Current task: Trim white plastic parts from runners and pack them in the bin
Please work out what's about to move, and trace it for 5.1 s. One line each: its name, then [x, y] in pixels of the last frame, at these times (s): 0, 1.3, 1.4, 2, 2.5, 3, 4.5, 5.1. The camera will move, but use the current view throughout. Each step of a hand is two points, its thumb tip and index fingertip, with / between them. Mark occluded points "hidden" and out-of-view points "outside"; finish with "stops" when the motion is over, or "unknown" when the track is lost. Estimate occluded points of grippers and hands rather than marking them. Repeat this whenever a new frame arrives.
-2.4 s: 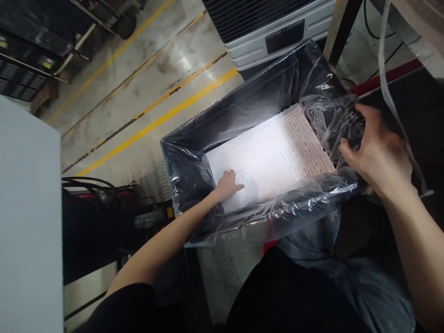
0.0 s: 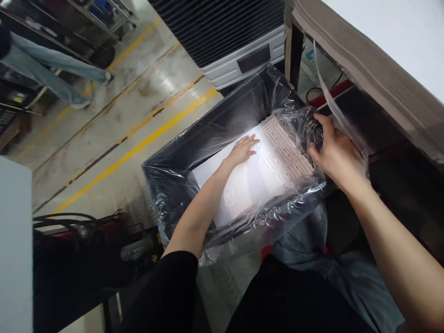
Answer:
left hand: [255, 153]/[259, 141] [257, 154]/[250, 147] [248, 167]/[239, 162] [239, 197]/[230, 190] [241, 172]/[232, 164] [232, 159]/[236, 143] [252, 140]/[249, 137] [247, 146]/[242, 142]

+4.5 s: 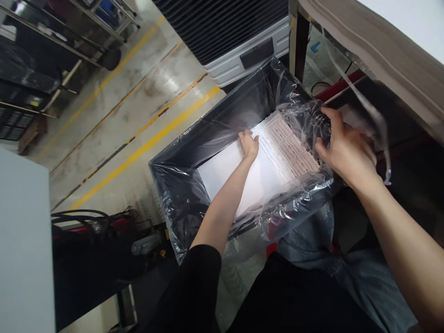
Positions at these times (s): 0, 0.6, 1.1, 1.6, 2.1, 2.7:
white plastic frame part: hidden hidden [236, 194] [258, 191] [260, 189] [267, 185]
left hand: [255, 137]/[252, 134] [250, 143]/[245, 139] [247, 198]/[248, 189] [263, 193]/[273, 184] [269, 191]/[271, 183] [276, 186]/[278, 182]

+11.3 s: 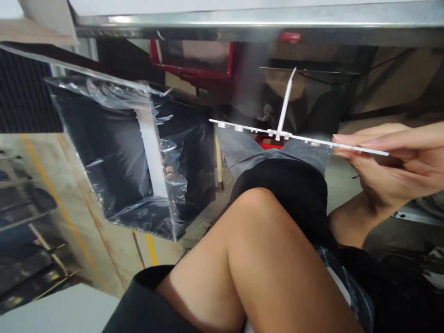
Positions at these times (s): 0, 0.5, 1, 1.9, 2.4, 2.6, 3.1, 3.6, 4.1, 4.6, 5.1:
white plastic frame part: [239, 127] [243, 131] [246, 136] [232, 132] [240, 148] [249, 150] [273, 124] [269, 15] hidden hidden [313, 66]
white plastic frame part: [343, 146] [345, 141] [347, 134] [322, 140] [331, 120] [362, 119] hidden hidden hidden hidden hidden
white plastic runner with sprue: [280, 130] [288, 132] [298, 136] [275, 137] [282, 142] [294, 142] [335, 74] hidden hidden hidden hidden

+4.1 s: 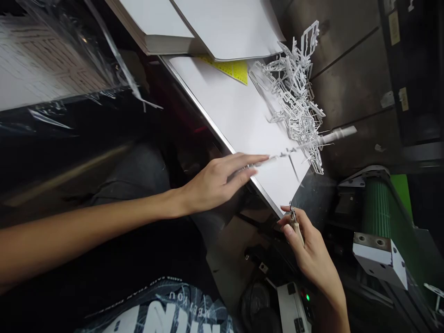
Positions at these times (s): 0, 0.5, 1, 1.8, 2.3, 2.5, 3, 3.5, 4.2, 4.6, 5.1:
white plastic frame part: [258, 165] [256, 183] [249, 199] [249, 204] [250, 198] [259, 184] [261, 180] [261, 179] [260, 178] [251, 150] [235, 140]
white plastic frame part: [334, 136] [318, 180] [340, 197] [345, 195] [335, 186] [319, 172] [311, 181] [311, 179] [298, 178] [297, 187] [289, 174]
white plastic runner with sprue: [290, 155] [289, 180] [285, 192] [283, 195] [284, 193] [289, 178] [289, 180] [288, 179] [283, 178] [276, 188] [281, 190]
small cutting nippers: [295, 222] [286, 202] [289, 209] [289, 211] [291, 207] [288, 195] [285, 194] [284, 193] [281, 191] [313, 200] [306, 188]
left hand: [258, 171]/[267, 156] [265, 176]/[272, 182] [257, 191]/[253, 208] [256, 197]/[255, 211] [253, 187]/[261, 202] [259, 203]/[259, 166] [259, 191]/[269, 171] [259, 191]/[268, 170] [258, 188]/[265, 168] [250, 162]/[255, 142] [262, 168]/[265, 153]
right hand: [284, 226]/[281, 211] [281, 204]/[273, 198] [276, 210]/[275, 191] [276, 215]/[276, 202] [278, 210]/[279, 201] [282, 199]/[277, 198] [281, 199]/[274, 195] [279, 197]/[272, 194] [277, 193]/[271, 202] [286, 189]/[300, 196] [285, 187]/[298, 188]

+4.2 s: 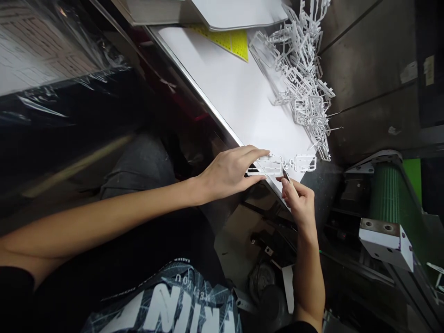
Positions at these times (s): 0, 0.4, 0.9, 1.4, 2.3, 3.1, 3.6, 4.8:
white plastic frame part: [264, 166] [255, 136] [237, 126] stops
white plastic frame part: [305, 164] [304, 173] [295, 161] [279, 170] [275, 170] [280, 162] [279, 164] hidden
white plastic runner with sprue: [289, 164] [281, 174] [287, 177] [291, 174] [305, 167] [309, 171] [308, 170] hidden
small cutting nippers: [287, 178] [320, 186] [312, 175] [299, 197] [295, 187] [294, 184] [294, 183] [312, 201]
left hand: [263, 175]/[270, 154] [254, 148]/[259, 126] [267, 153]/[270, 137] [274, 177]/[288, 150] [279, 166]/[279, 170] [262, 166]/[288, 159] [263, 169]/[286, 160] unknown
right hand: [283, 179]/[276, 189] [292, 176]/[306, 182] [291, 173]/[304, 174] [299, 184]/[296, 187] [293, 190]/[286, 191] [294, 187]/[282, 189] [295, 186]/[281, 188] [298, 167]/[295, 164]

